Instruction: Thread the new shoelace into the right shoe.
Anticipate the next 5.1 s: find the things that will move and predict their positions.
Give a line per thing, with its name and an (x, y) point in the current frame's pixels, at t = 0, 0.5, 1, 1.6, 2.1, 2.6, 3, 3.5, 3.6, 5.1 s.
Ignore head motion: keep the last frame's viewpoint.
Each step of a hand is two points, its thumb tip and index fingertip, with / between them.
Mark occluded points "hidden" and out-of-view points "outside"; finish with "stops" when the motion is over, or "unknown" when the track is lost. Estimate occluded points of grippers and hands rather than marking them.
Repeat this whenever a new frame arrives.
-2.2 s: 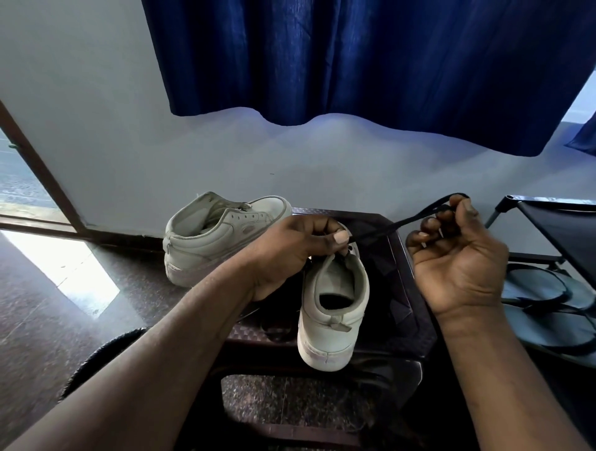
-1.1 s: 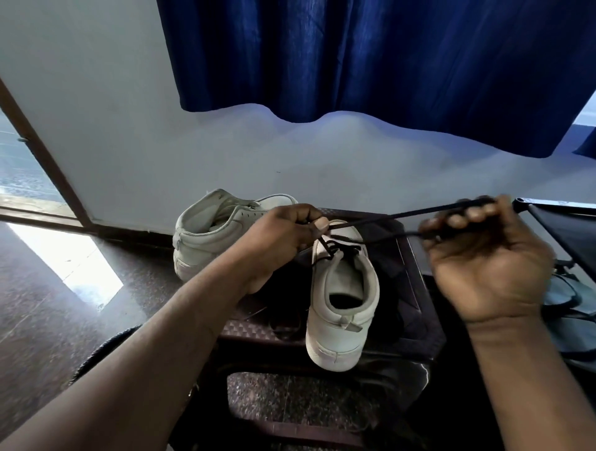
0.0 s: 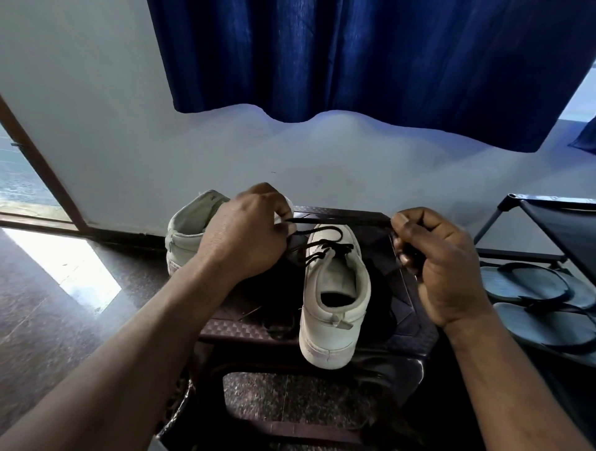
black shoelace: (331, 229) (342, 234) (346, 244) (359, 252) (364, 254) (364, 250) (370, 249) (356, 247) (360, 251) (334, 246)
left hand: (290, 225)/(290, 225) (327, 231)/(326, 234) (354, 221)/(350, 233) (351, 248)/(349, 256) (361, 246)/(352, 260) (357, 249)/(345, 263) (354, 247)/(351, 254) (357, 248)/(351, 261) (355, 246)/(352, 257) (334, 210)/(324, 227)
right hand: (395, 219)/(394, 229) (369, 228)/(364, 227) (365, 228)/(368, 225) (369, 262)/(364, 261) (375, 266)/(367, 262) (374, 252)/(363, 255) (405, 242)/(401, 247) (365, 248)/(359, 252) (368, 250)/(368, 257) (382, 270)/(389, 276)

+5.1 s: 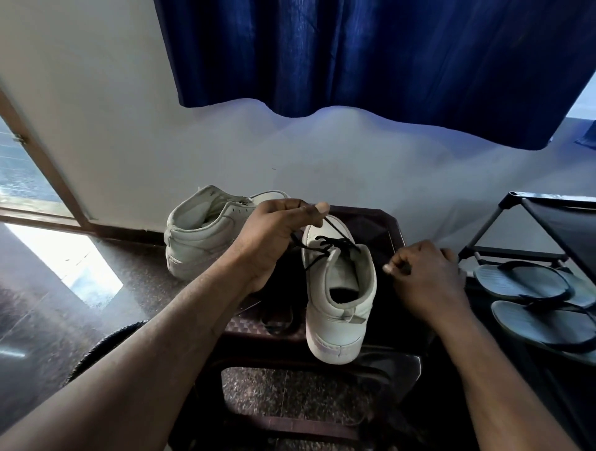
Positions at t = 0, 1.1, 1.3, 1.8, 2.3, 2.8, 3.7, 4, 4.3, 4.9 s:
white sneaker (right shoe): (340, 290) (340, 290) (340, 290) (340, 290) (340, 290) (341, 293) (338, 293) (332, 286) (331, 285) (328, 283)
black shoelace: (333, 242) (335, 241) (333, 241) (336, 242) (343, 243) (350, 255) (342, 247) (328, 242) stops
left hand: (333, 205)/(323, 223) (337, 215)/(332, 231) (332, 219)/(323, 231) (333, 209)/(337, 212) (349, 227)/(345, 228) (360, 242)/(349, 242) (335, 259)/(326, 249) (308, 258)/(309, 250) (313, 254)/(314, 243) (303, 254)/(306, 240)
right hand: (382, 267)/(388, 273) (379, 266)/(374, 260) (379, 271)/(375, 266) (382, 268)/(373, 256) (390, 279)/(376, 268) (370, 273)/(367, 266) (357, 261)/(349, 243) (360, 260)/(360, 250) (358, 258)/(355, 243) (363, 252)/(353, 240)

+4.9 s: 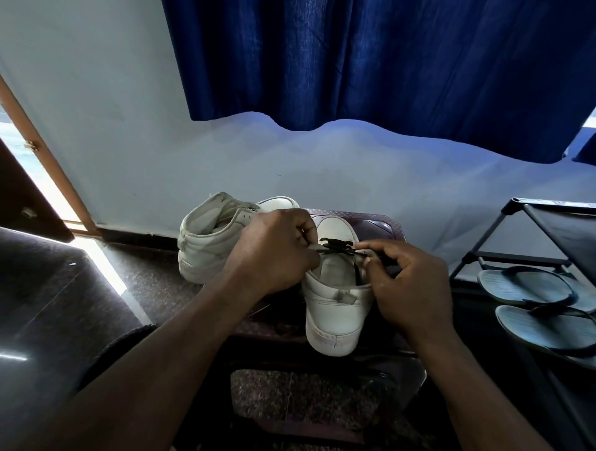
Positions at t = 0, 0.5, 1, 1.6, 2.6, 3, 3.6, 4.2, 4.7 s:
white sneaker (right shoe): (335, 286) (338, 294) (331, 285) (331, 284) (324, 298) stops
black shoelace: (338, 246) (338, 246) (338, 246) (338, 246) hidden hidden (326, 246) stops
left hand: (312, 258)/(315, 245) (336, 264)/(339, 255) (341, 249)/(343, 245) (323, 269)/(326, 239) (327, 246)/(326, 240) (329, 238)/(320, 238) (318, 234)/(308, 260) (312, 233)/(298, 256) (306, 245)/(305, 243)
right hand: (369, 256)/(359, 244) (365, 252)/(356, 239) (357, 257)/(349, 230) (345, 250)/(352, 250) (338, 262)/(350, 259) (347, 258)/(354, 256) (342, 266)/(358, 257) (344, 266)/(357, 254) (347, 264)/(346, 256)

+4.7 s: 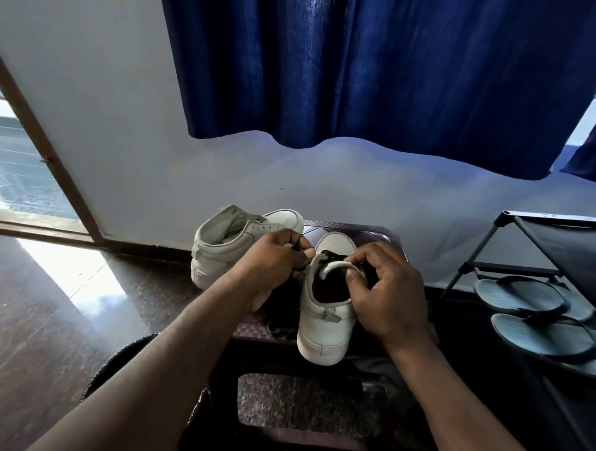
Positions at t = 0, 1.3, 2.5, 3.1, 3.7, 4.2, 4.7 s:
left hand: (311, 255)/(311, 253) (320, 255)/(317, 265) (332, 267)/(325, 253) (328, 270)/(328, 251) (334, 255)/(331, 249) (340, 259)/(329, 256) (320, 273)/(329, 256)
right hand: (350, 272)/(349, 265) (367, 265)/(369, 266) (340, 283)/(334, 269) (347, 262)/(348, 254) (351, 270)/(353, 264) (344, 268)/(341, 248) (355, 255)/(359, 257)

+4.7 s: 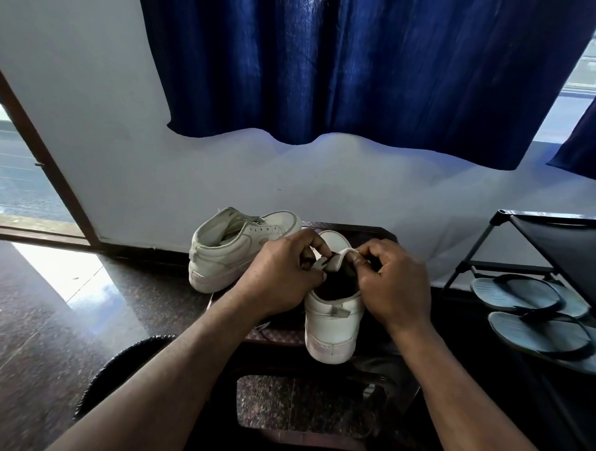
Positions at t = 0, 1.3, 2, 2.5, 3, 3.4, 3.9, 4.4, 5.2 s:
black shoelace: hidden (400, 105) outside outside outside outside outside (379, 163) (359, 223)
left hand: (318, 274)/(327, 257) outside outside outside outside outside outside (336, 204)/(368, 203) (334, 204)/(346, 204)
right hand: (352, 255)/(356, 258) outside outside outside outside outside (345, 91)/(354, 107) (399, 135)/(376, 127) (354, 234)/(340, 232)

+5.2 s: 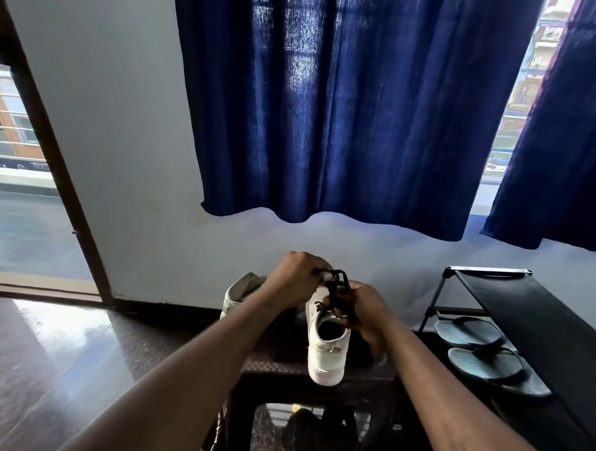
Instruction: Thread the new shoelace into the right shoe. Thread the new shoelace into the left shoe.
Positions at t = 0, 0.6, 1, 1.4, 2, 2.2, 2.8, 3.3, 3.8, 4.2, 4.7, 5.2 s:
white sneaker (right shoe): (328, 335) (327, 342) (330, 345) (328, 342) (329, 341) (330, 338) (344, 324) (355, 321) (356, 316) stops
white sneaker (left shoe): (242, 294) (242, 294) (242, 294) (242, 294) (242, 294) (242, 294) (242, 294) (242, 294) (276, 305) (279, 306) (280, 309) (292, 306)
black shoelace: (336, 289) (339, 322) (338, 319) (331, 324) (335, 311) (335, 311) (335, 311) (358, 297) stops
black shoelace: hidden hidden hidden hidden (358, 352) (359, 356) (394, 321) (377, 300) (304, 315) (304, 316) (313, 315) (311, 296)
left hand: (323, 274)/(330, 273) (320, 308)/(320, 305) (323, 310)/(330, 304) (322, 321)/(331, 319) (335, 324)/(332, 325) (339, 349)/(334, 334) (350, 349)/(342, 331) (321, 314)/(320, 284) (288, 313)/(278, 305) (278, 286)/(278, 285) (287, 296)/(289, 293) (299, 276)/(300, 280)
right hand: (336, 292)/(327, 291) (346, 331)/(336, 327) (337, 325)/(333, 306) (343, 327)/(335, 317) (365, 328)/(368, 323) (348, 351)/(368, 344) (396, 323)/(396, 328) (365, 298)/(369, 294) (306, 321)/(305, 309) (310, 329)/(303, 311) (308, 320)/(311, 313) (317, 304)/(313, 295)

